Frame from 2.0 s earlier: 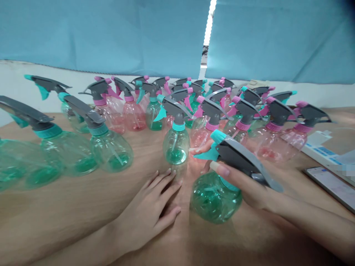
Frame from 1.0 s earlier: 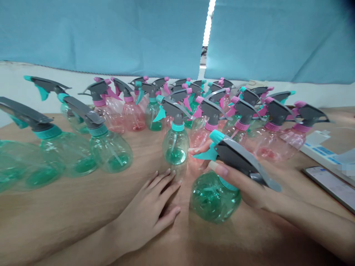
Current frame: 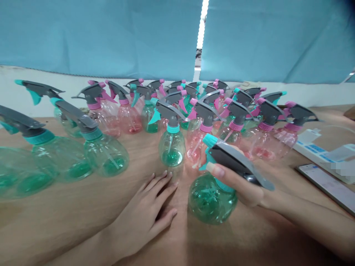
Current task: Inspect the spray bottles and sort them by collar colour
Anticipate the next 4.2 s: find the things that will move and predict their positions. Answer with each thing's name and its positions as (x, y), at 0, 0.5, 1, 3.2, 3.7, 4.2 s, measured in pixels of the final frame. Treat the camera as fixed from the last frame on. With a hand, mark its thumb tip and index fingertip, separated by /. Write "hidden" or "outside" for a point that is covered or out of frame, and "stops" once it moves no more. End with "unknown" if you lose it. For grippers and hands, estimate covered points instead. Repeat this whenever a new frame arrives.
right hand: (202, 168)/(202, 175) (204, 172)/(189, 156) (198, 176)/(192, 179) (198, 173)/(203, 180) (199, 170)/(190, 150) (199, 171)/(191, 161)

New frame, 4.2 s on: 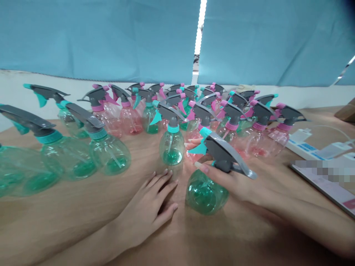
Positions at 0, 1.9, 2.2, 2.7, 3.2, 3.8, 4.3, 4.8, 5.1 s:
green spray bottle with teal collar: (211, 180) hidden (217, 181) (164, 175) (141, 148) (142, 144) (141, 141) stops
green spray bottle with teal collar: (172, 139) (172, 139) (172, 139) (172, 139) (172, 139) (172, 139) (172, 139) (171, 139) (174, 146)
left hand: (175, 204)/(178, 183) (175, 202)/(178, 182) (173, 206)/(177, 185) (132, 221)/(140, 203) (116, 214)/(125, 197) (117, 213)/(126, 197) (122, 214)/(130, 198) (132, 211)/(139, 196) (148, 205)/(153, 185)

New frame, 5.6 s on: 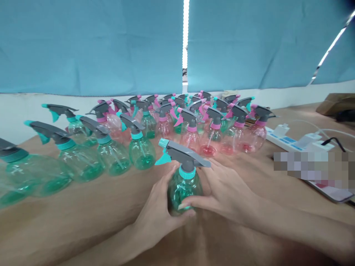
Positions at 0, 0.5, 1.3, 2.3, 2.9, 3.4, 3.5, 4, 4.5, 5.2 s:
green spray bottle with teal collar: (185, 183) (214, 184) (207, 162) stops
left hand: (191, 209)/(178, 169) (219, 217)/(209, 171) (195, 223)/(194, 175) (192, 211)/(194, 178) (192, 210)/(195, 179) (191, 210)/(194, 181) (191, 211)/(194, 180) (191, 210)/(193, 181) (190, 209)/(193, 181) (190, 205)/(194, 181)
right hand: (181, 203)/(190, 175) (199, 167)/(190, 159) (199, 152)/(213, 157) (199, 150)/(197, 152) (199, 151)/(189, 147) (199, 151)/(187, 143) (198, 153)/(186, 144) (200, 153)/(200, 159) unknown

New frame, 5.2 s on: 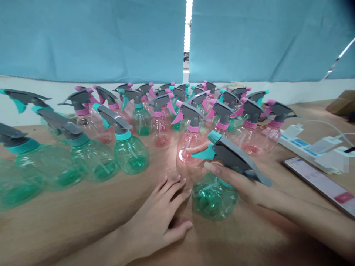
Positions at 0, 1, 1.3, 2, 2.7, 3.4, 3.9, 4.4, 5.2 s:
left hand: (188, 224)/(193, 192) (188, 224)/(194, 192) (187, 218)/(190, 190) (181, 202)/(182, 180) stops
right hand: (206, 166)/(193, 153) (206, 167)/(192, 154) (207, 170)/(198, 161) (206, 167)/(193, 156) (208, 173)/(213, 182) (205, 172)/(196, 178) (205, 169)/(199, 174) (205, 169)/(192, 156) (205, 170)/(194, 157)

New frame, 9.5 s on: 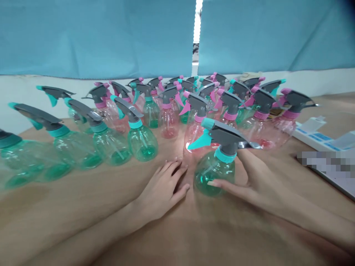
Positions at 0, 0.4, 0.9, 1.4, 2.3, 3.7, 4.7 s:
green spray bottle with teal collar: hidden (185, 149) (168, 135) (168, 131) (169, 128) stops
pink spray bottle with pink collar: (197, 128) (197, 128) (197, 128) (197, 128) (195, 127) (238, 180) (234, 154)
left hand: (187, 185)/(188, 167) (170, 195)/(173, 177) (160, 197)/(164, 178) (160, 197)/(164, 178) (160, 193)/(164, 177) (239, 212)/(227, 164) (202, 186)/(201, 165)

